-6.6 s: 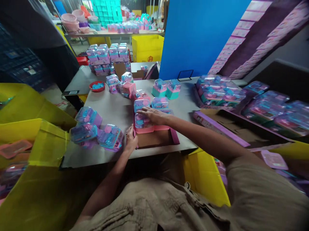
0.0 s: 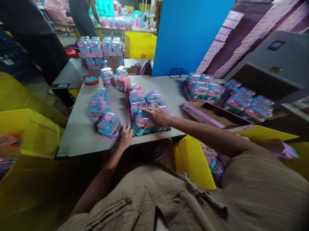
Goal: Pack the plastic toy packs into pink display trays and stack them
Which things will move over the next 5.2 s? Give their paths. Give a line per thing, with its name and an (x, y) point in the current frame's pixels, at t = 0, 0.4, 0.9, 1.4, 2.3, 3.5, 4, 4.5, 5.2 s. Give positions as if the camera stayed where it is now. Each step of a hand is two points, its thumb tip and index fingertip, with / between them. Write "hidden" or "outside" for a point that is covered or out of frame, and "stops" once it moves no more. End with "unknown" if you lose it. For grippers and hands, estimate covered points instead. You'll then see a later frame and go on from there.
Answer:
left hand: (131, 129)/(131, 122) (143, 129)/(131, 115) (142, 133)/(131, 123) (155, 125)/(151, 112) (150, 123)/(152, 113) (143, 98)/(135, 91) (135, 92)/(127, 94) (122, 115)/(124, 115) (160, 125)/(164, 115)
right hand: (143, 126)/(139, 111) (150, 121)/(147, 104) (143, 123)/(134, 117) (155, 123)/(152, 113) (152, 123)/(148, 114) (149, 93)/(150, 88) (167, 93)/(163, 96) (166, 103)/(164, 104) (165, 110)/(159, 100)

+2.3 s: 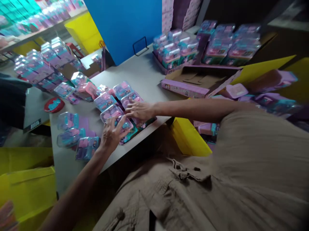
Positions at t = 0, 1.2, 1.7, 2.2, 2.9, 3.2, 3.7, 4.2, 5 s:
left hand: (130, 128)/(127, 117) (113, 103)/(103, 98) (95, 105)/(93, 108) (99, 135)/(104, 130) (139, 127)/(137, 114) (137, 126)/(137, 114) stops
right hand: (134, 126)/(125, 118) (117, 94)/(117, 86) (135, 83)/(134, 87) (139, 95)/(139, 97) (140, 104)/(130, 96) (140, 105)/(131, 96) (141, 99)/(134, 88) (142, 100)/(132, 87) (133, 100)/(123, 93)

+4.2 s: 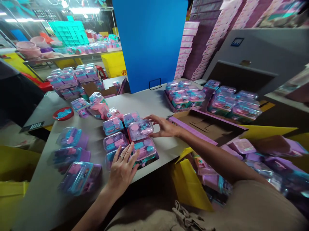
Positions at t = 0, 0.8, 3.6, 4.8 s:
pink toy pack with clear lid: (141, 130) (137, 134) (200, 71) hidden
pink cardboard display tray: (130, 146) (130, 146) (189, 94) hidden
pink cardboard display tray: (207, 126) (207, 126) (207, 126) (143, 129)
left hand: (136, 160)/(140, 150) (136, 161)/(141, 150) (171, 102)/(170, 102) (72, 184)/(78, 170)
right hand: (149, 136)/(143, 121) (140, 133)/(132, 123) (215, 81)/(213, 85) (138, 148)/(131, 146)

